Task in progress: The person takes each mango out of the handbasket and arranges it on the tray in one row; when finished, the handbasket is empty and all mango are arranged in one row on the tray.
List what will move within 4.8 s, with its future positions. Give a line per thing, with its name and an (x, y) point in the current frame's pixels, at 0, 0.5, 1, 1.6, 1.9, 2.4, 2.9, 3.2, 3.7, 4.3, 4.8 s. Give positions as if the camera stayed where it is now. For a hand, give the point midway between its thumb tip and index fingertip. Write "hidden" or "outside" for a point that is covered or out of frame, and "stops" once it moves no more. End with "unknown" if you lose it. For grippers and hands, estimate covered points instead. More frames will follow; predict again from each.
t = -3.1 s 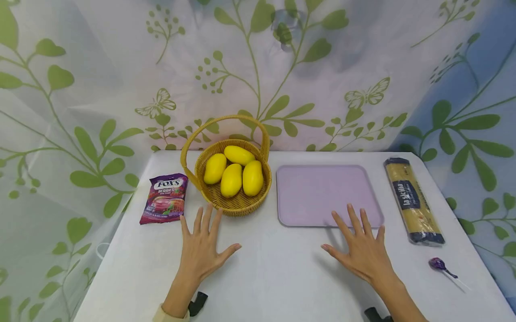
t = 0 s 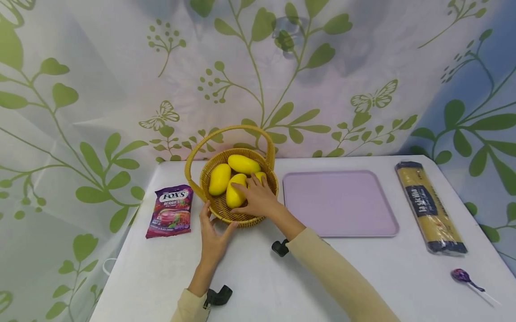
yellow mango: (236, 191) (236, 190) (236, 190) (234, 188) (237, 187) (244, 187) (277, 186) (299, 187) (302, 193) stops
right hand: (234, 198) (232, 195) (234, 195) (233, 195) (235, 196) (243, 194) (278, 195) (298, 195) stops

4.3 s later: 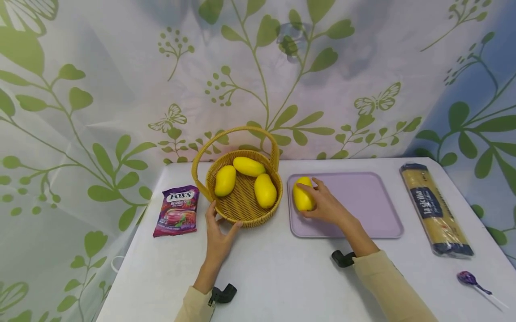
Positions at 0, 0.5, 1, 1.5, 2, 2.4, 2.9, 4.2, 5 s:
yellow mango: (265, 191) (265, 191) (265, 191) (265, 191) (256, 190) (249, 193) hidden (258, 186) (320, 182)
right hand: (303, 200) (302, 197) (288, 192) (258, 196) (254, 196) (249, 199) unknown

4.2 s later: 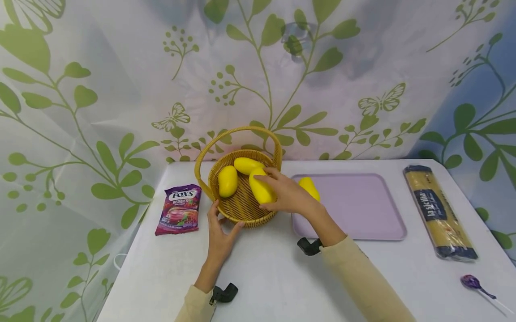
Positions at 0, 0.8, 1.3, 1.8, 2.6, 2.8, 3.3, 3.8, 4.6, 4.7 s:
yellow mango: (261, 186) (323, 182) (334, 192) (332, 195) stops
right hand: (262, 192) (324, 189) (336, 197) (334, 199) (331, 198) (331, 197) (330, 192) (303, 192) (251, 188) (250, 184)

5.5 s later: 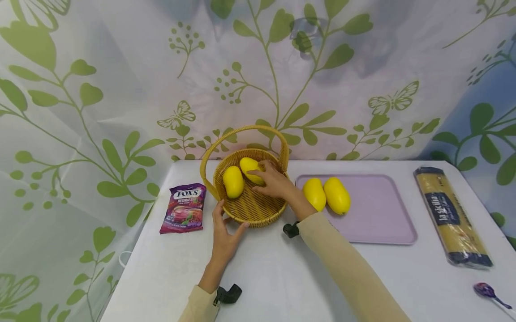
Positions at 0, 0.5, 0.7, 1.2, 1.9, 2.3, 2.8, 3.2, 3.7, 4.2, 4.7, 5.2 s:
yellow mango: (253, 171) (251, 173) (252, 177) (253, 179) (255, 177) (265, 174) (287, 178) (322, 176) (358, 186) (362, 195) stops
right hand: (253, 181) (252, 182) (253, 186) (254, 187) (255, 182) (266, 180) (289, 186) (326, 184) (361, 191) (364, 200) (364, 201) (362, 196)

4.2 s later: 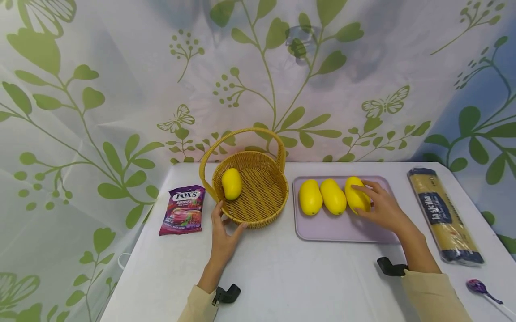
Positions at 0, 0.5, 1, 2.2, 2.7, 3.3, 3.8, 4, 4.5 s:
right hand: (359, 200) (358, 201) (356, 196) (261, 199) (243, 193) (235, 190) (233, 195) stops

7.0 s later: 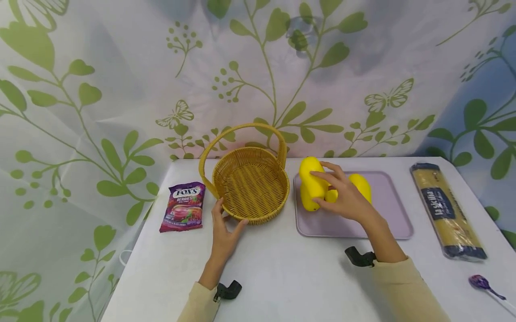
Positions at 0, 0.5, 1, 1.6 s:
yellow mango: (314, 178) (376, 175) (384, 188) (384, 193)
right hand: (318, 188) (379, 184) (386, 194) (385, 200)

